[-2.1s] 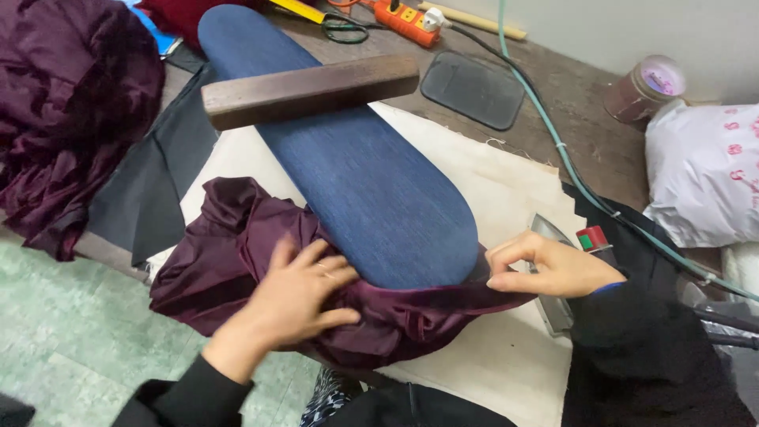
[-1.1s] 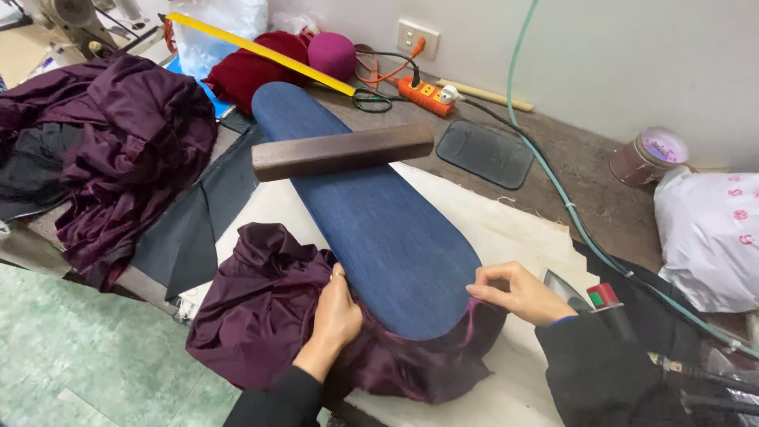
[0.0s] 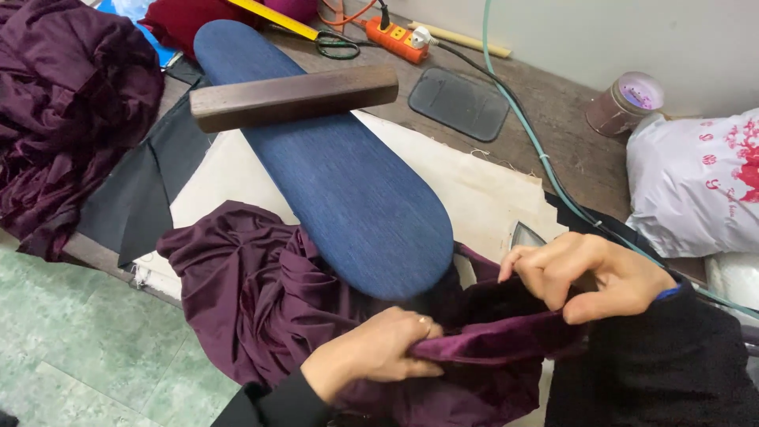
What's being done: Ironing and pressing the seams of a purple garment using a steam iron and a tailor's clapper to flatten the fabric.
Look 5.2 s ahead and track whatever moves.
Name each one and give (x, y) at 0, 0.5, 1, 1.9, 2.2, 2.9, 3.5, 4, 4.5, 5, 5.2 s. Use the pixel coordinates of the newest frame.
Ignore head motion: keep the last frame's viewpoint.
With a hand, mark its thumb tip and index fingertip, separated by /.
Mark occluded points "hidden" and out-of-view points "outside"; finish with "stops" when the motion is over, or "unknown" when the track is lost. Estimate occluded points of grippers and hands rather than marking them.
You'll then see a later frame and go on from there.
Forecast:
purple garment: (344, 332) (351, 326) (341, 309) (327, 281) (323, 279) (326, 285) (313, 280) (312, 281) (311, 282) (316, 281) (327, 277)
left hand: (443, 374)/(421, 352) (329, 274)/(329, 298) (318, 259)/(321, 252) (333, 274)/(358, 243) (368, 273)/(371, 241) (355, 279)/(372, 247) (358, 277)/(370, 245) (317, 247)/(325, 228) (314, 235)/(343, 226) (330, 238)/(341, 236) (322, 242)/(341, 235)
right hand: (567, 321)/(565, 322) (458, 240)/(469, 248) (432, 205)/(449, 213) (438, 245)/(426, 217) (454, 216)/(438, 210) (447, 190)/(447, 193) (410, 223)/(411, 184) (383, 244)/(379, 197) (384, 242)/(380, 197) (388, 240)/(385, 196) (476, 228)/(489, 184)

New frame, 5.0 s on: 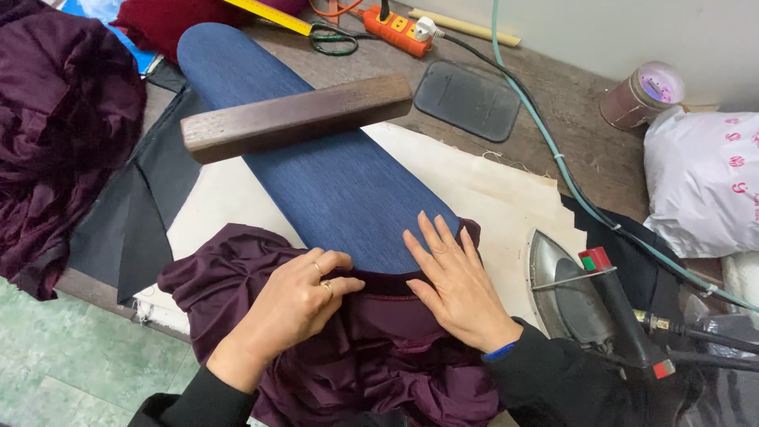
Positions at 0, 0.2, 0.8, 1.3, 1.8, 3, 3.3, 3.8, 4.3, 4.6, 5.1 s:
purple garment: (338, 338) (349, 333) (344, 330) (337, 332) (336, 338) (336, 338) (336, 338) (335, 357) (337, 360) (357, 349) (362, 335)
steam iron: (581, 299) (581, 299) (580, 304) (532, 301) (359, 269) (579, 373) (630, 392) stops
wooden tailor's clapper: (296, 119) (296, 119) (296, 119) (296, 119) (296, 119) (388, 197) (327, 137) (325, 145) stops
left hand: (348, 286)/(360, 283) (339, 288)/(360, 282) (332, 288)/(361, 281) (327, 290)/(359, 283) (288, 264)/(303, 257) (388, 229)/(400, 178) (338, 165)/(342, 105) (326, 274)/(305, 259) (449, 334)/(450, 330) (372, 276)/(348, 306) (359, 294)/(365, 303)
right hand: (410, 281)/(404, 233) (504, 262)/(516, 212) (584, 268)/(600, 293) (562, 316)/(578, 309) (410, 306)/(477, 287) (582, 306)/(610, 351) (593, 284)/(624, 268) (473, 265)/(462, 245) (521, 197)/(510, 187) (503, 224)/(500, 203) (524, 255)/(500, 231)

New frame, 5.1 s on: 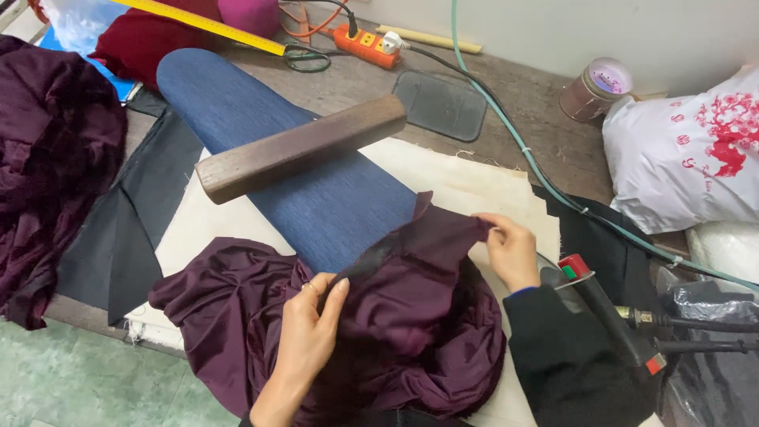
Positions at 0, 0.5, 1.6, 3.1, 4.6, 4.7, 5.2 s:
purple garment: (350, 320) (353, 315) (346, 304) (347, 311) stops
left hand: (344, 283)/(351, 292) (347, 270)/(335, 250) (408, 274)/(396, 266) (395, 258)/(387, 249) (411, 274)/(409, 252) (410, 272)/(408, 252) (403, 285)/(406, 254)
right hand: (499, 238)/(475, 219) (462, 222)/(448, 207) (459, 195)/(448, 184) (407, 245)/(398, 232) (460, 218)/(441, 221) (460, 202)/(444, 204) (441, 211)/(436, 208)

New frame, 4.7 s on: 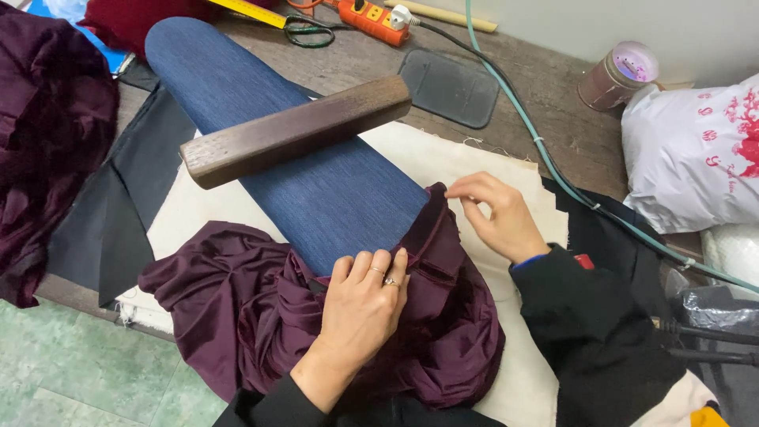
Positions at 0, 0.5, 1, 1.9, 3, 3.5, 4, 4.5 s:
left hand: (406, 271)/(404, 250) (397, 284)/(403, 251) (403, 291)/(405, 251) (335, 301)/(333, 284) (295, 297)/(303, 265) (391, 282)/(410, 253) (394, 280)/(410, 254) (397, 276)/(414, 250)
right hand: (464, 197)/(446, 199) (443, 205)/(437, 202) (459, 288)/(436, 283) (435, 270)/(406, 259) (435, 276)/(405, 260) (447, 288)/(422, 273) (443, 265)/(430, 248) (431, 262)/(426, 258)

